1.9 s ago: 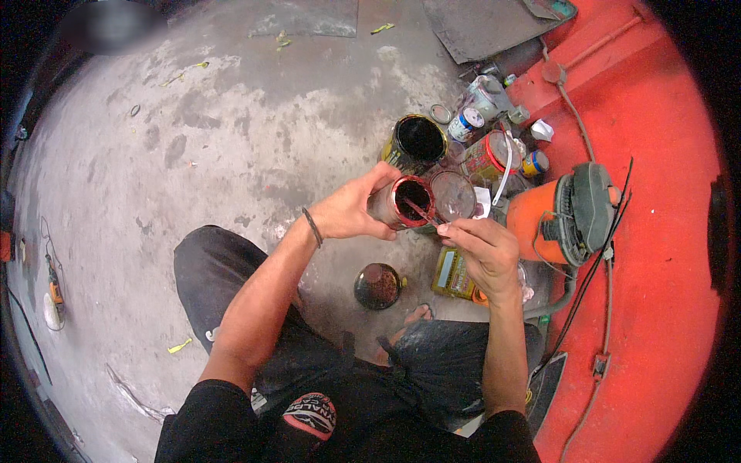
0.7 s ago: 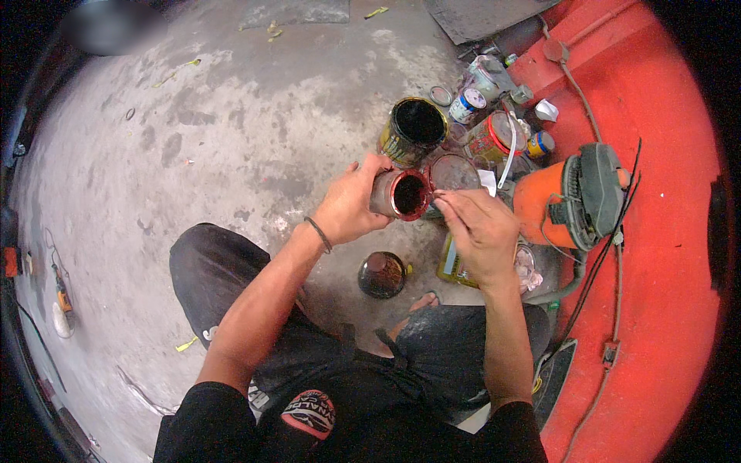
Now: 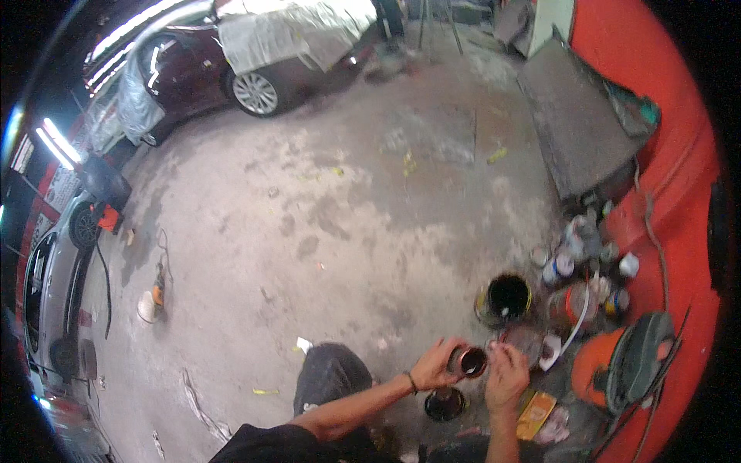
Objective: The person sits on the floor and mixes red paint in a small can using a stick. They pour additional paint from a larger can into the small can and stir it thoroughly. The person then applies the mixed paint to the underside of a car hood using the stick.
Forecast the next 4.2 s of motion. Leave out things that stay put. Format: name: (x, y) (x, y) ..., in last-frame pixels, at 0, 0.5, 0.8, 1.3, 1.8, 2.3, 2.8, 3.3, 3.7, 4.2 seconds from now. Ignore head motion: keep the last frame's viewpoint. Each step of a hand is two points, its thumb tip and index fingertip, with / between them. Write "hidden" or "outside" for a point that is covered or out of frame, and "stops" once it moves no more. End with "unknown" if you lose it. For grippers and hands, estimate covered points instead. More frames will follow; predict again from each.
small can of red paint: (468, 361) (340, 339) (275, 220) (302, 66) (302, 18) outside outside outside outside outside
thin stirring stick: (487, 352) (335, 294) (205, 59) outside outside outside outside outside outside outside
left hand: (459, 378)/(466, 345) (341, 377)/(321, 308) (288, 261)/(262, 186) (312, 74)/(302, 55) (307, 23)/(297, 13) (305, 0)/outside outside outside outside outside
right hand: (491, 357)/(494, 348) (356, 325)/(350, 295) (214, 61)/(215, 43) outside outside outside outside outside outside outside

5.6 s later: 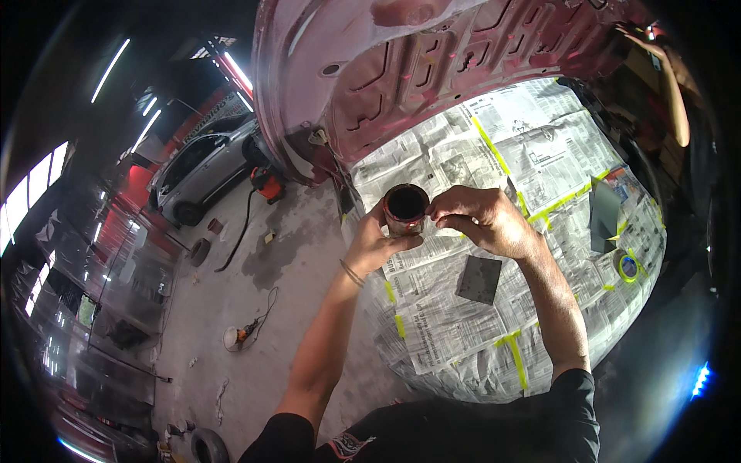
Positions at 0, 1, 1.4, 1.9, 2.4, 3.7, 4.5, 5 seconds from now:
small can of red paint: (405, 211) (387, 193) (399, 205) (285, 237) (186, 357) outside outside outside
thin stirring stick: (430, 212) (435, 186) (416, 178) (300, 215) (184, 328) outside outside outside
left hand: (421, 242)/(408, 198) (402, 226)/(386, 182) (414, 234)/(395, 192) (304, 253)/(257, 220) (199, 362)/(169, 353) outside outside outside
right hand: (442, 224)/(436, 215) (466, 195)/(461, 188) (435, 156)/(432, 149) (292, 195)/(299, 185) (171, 321)/(171, 316) outside outside outside

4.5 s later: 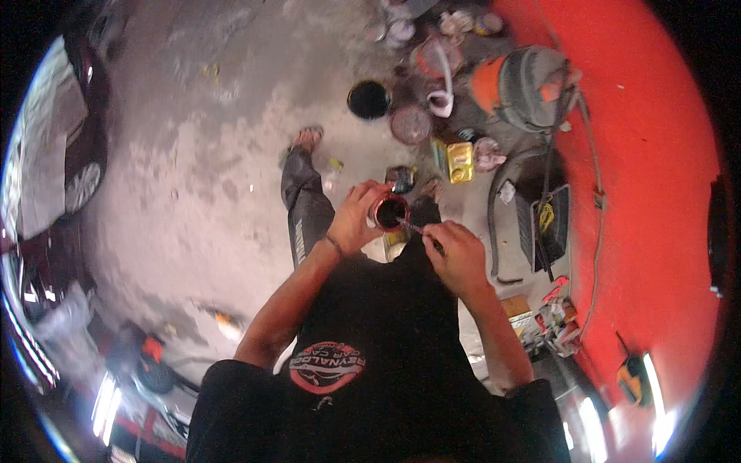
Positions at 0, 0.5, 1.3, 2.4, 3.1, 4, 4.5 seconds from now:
small can of red paint: (388, 213) (386, 178) (375, 154) stops
thin stirring stick: (412, 227) (400, 184) (387, 167) hidden hidden hidden hidden
left hand: (384, 228)/(390, 187) (391, 185)/(380, 162) (343, 147)/(340, 140) (271, 170)/(257, 163) (323, 178)/(312, 161) (387, 254)/(381, 240) (370, 266)/(380, 241)
right hand: (428, 240)/(430, 233) (412, 195)/(407, 187) (408, 171)/(408, 159) (505, 301)/(492, 303) (513, 278)/(494, 285) (419, 258)/(416, 250) (411, 255)/(406, 249)

